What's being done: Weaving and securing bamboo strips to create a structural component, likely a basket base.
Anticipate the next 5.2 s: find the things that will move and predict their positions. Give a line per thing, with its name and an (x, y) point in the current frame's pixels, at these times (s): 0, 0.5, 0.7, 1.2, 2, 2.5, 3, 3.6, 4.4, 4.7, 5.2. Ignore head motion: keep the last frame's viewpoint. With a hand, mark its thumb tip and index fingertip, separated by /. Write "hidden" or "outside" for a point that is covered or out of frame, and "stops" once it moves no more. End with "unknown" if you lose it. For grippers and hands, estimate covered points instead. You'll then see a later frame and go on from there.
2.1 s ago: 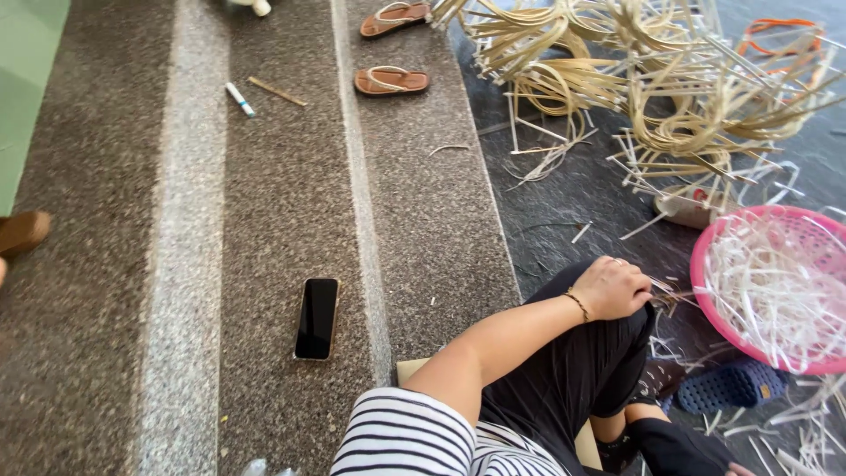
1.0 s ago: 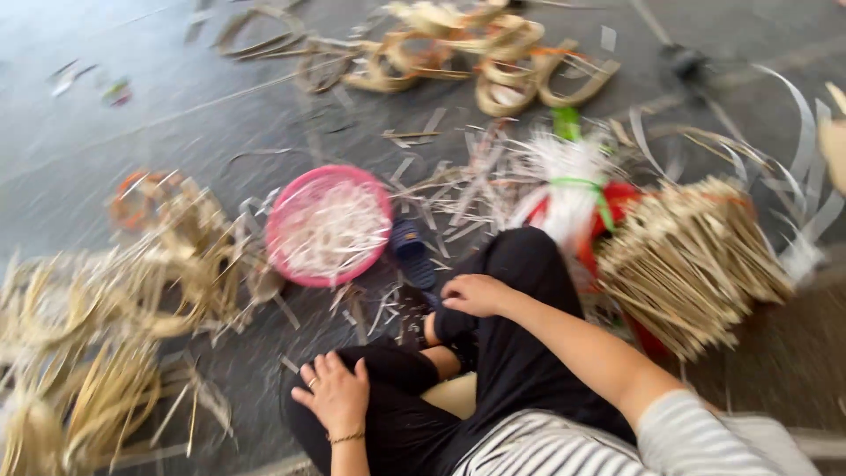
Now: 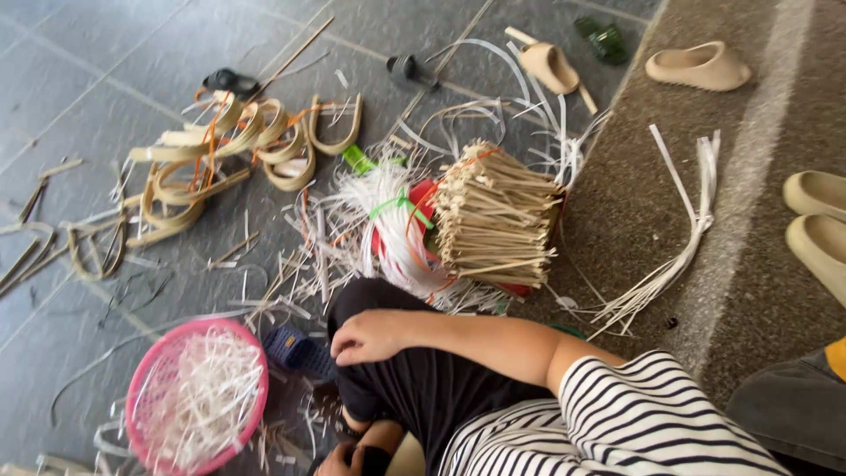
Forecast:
bundle of curved bamboo strips: (291, 173) (291, 173) (291, 173) (292, 202) (293, 244) outside outside (522, 323) outside outside outside
left hand: (362, 442)/(350, 436) (356, 467)/(347, 465) (362, 472)/(353, 471) outside outside unknown
right hand: (343, 364)/(339, 357) (343, 289)/(339, 292) (346, 266)/(344, 266) (325, 257)/(318, 236) (307, 283)/(304, 279) outside outside (517, 391)/(532, 402) outside outside outside

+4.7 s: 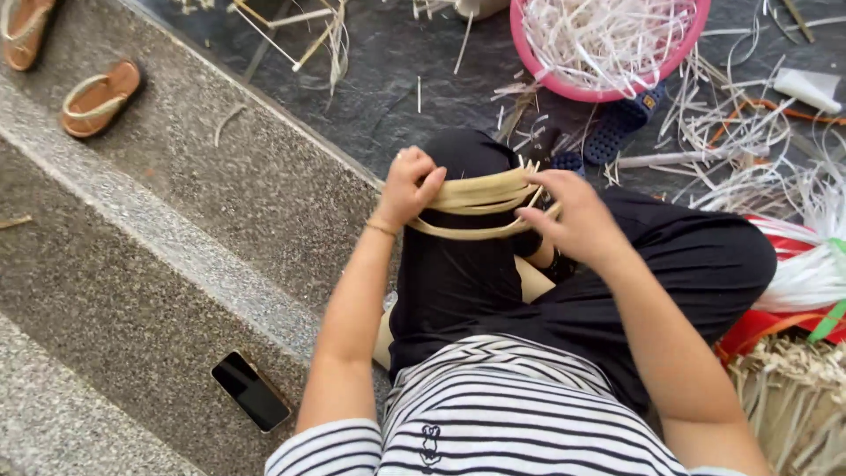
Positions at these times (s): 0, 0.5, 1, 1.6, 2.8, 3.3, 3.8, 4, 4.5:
bundle of curved bamboo strips: (476, 198) (476, 179) (488, 178) stops
long curved bamboo strip: hidden hidden (375, 169) (451, 266) (435, 255) (426, 262) (437, 256) (439, 247) (447, 240)
short thin bamboo stick: hidden hidden hidden hidden hidden hidden (606, 250) (603, 240) (591, 318)
left hand: (440, 172)/(432, 176) (478, 151)/(471, 147) (349, 215)/(370, 204) (558, 298)/(582, 278) (496, 174)/(508, 154) (540, 248)/(543, 237) (558, 298)/(550, 279) (559, 280)/(543, 269) (538, 253)/(550, 201)
right hand: (521, 220)/(526, 182) (603, 256)/(600, 240) (485, 308)/(457, 285) (724, 340)/(720, 332) outside outside (695, 193)/(665, 205) (681, 201)/(654, 210) (573, 252)/(550, 257)

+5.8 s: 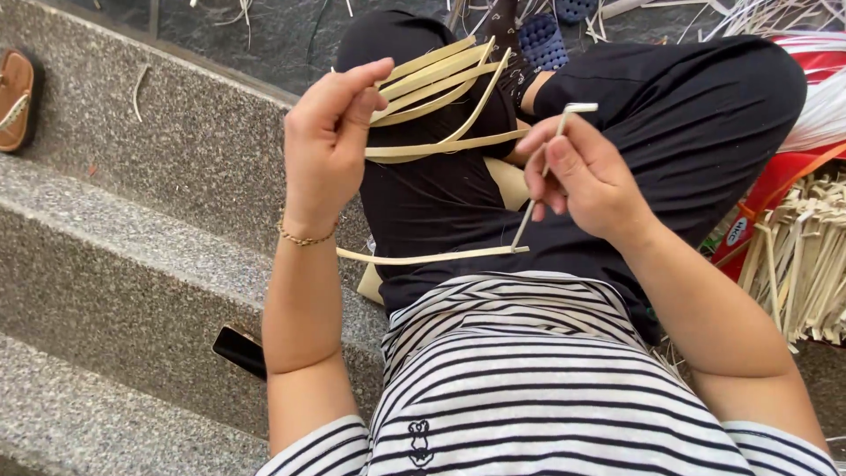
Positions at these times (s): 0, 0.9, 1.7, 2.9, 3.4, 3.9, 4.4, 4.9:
long curved bamboo strip: (346, 253) (327, 213) (361, 176) (366, 169) (376, 172) (367, 180) (321, 196) (315, 189)
short thin bamboo stick: (539, 185) (502, 213) (506, 207) (520, 201) (506, 215) (522, 211) (505, 215) (502, 213)
white plastic binding strip: hidden hidden hidden outside (681, 114) (755, 20) (654, 118) (699, 150)
left hand: (368, 83)/(380, 58) (501, 158)/(503, 149) (504, 159)/(507, 147) (505, 147)/(506, 144) (495, 157)/(497, 146) (519, 145)/(520, 137) (516, 169)/(523, 155) (525, 169)/(527, 158)
right hand: (559, 137)/(531, 146) (498, 184)/(485, 189) (533, 167)/(518, 165) (594, 34)/(586, 27) outside outside (553, 169)/(561, 153) (543, 185)/(552, 182)

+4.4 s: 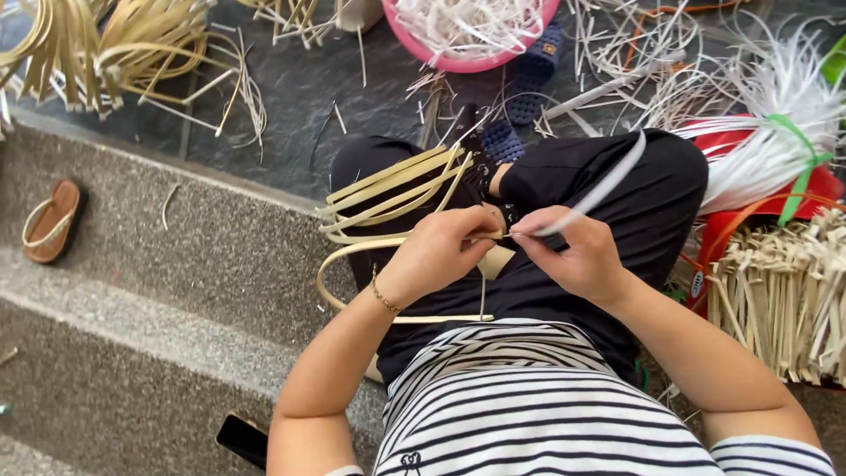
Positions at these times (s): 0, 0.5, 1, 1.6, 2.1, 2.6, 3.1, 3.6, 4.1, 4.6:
long curved bamboo strip: (321, 275) (315, 269) (315, 271) (315, 272) (325, 280) (318, 285) (320, 282) (318, 281) (318, 277) (318, 292)
white plastic binding strip: (595, 196) (633, 219) (628, 218) (635, 221) (522, 99) (474, 128) (563, 162) (611, 197) (556, 188) (569, 202)
left hand: (489, 242)/(494, 230) (497, 241)/(498, 232) (499, 240)/(501, 228) (498, 245)/(500, 229) (493, 243)/(494, 228) (478, 237)/(483, 228) (490, 237)/(480, 236) (490, 244)/(482, 236) (480, 234)/(474, 226) (494, 255)/(480, 252)
right hand: (522, 240)/(526, 227) (514, 254)/(520, 251) (508, 253)/(516, 252) (514, 261)/(509, 256) (506, 195)/(508, 202) (491, 273)/(505, 275) (511, 235)/(524, 235) (497, 221)/(497, 229) (509, 245)/(494, 215) (469, 204)/(484, 203)

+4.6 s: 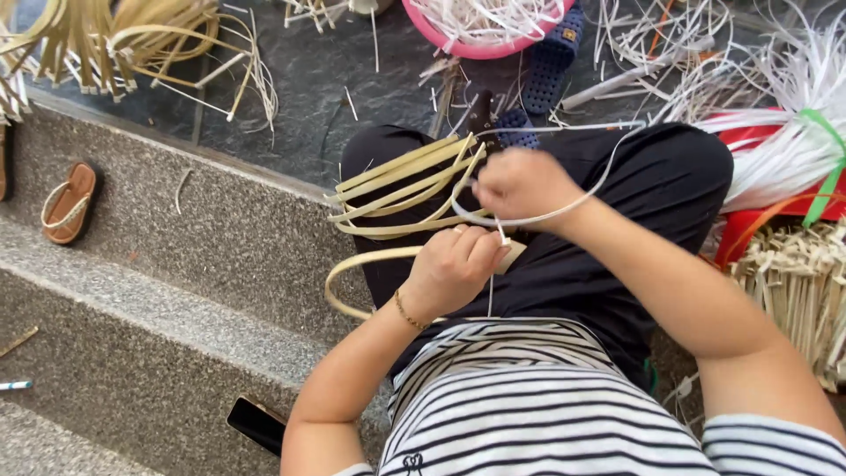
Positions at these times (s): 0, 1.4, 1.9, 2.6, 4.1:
long curved bamboo strip: (329, 283) (329, 288) (331, 281) (363, 331) (325, 281)
white plastic binding strip: (588, 196) (523, 142) (505, 162) (505, 208) (487, 194)
left hand: (508, 250)/(494, 246) (496, 259)/(496, 249) (483, 254)/(479, 248) (469, 233)/(475, 227) (465, 235)/(468, 225)
right hand: (483, 196)/(499, 195) (497, 235)/(507, 231) (465, 254)/(460, 246) (510, 242)/(501, 236) (486, 300)/(478, 287)

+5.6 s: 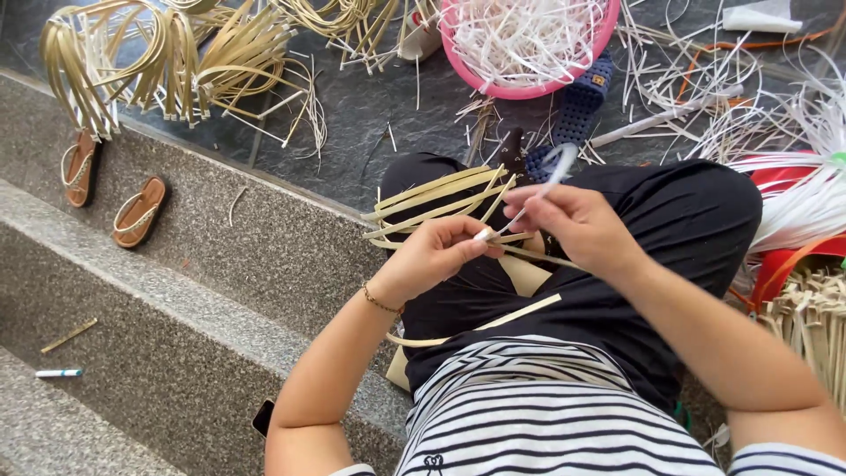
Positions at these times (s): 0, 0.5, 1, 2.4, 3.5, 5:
long curved bamboo strip: (394, 337) (390, 326) (381, 313) (386, 319) (381, 319) (387, 328)
short thin bamboo stick: (539, 257) (539, 219) (518, 263) (534, 286) (543, 308) (542, 282)
white plastic binding strip: (555, 172) (539, 209) (563, 241) (577, 266) (557, 292) (667, 253)
left hand: (483, 242)/(495, 238) (477, 214)/(466, 208) (455, 235)/(447, 229) (475, 281)/(462, 270) (482, 283)/(474, 278) (487, 281)/(471, 277)
right hand: (526, 235)/(504, 216) (543, 254)/(535, 244) (641, 266)/(628, 250) (509, 230)/(503, 240) (501, 268)/(494, 282) (529, 262)/(519, 273)

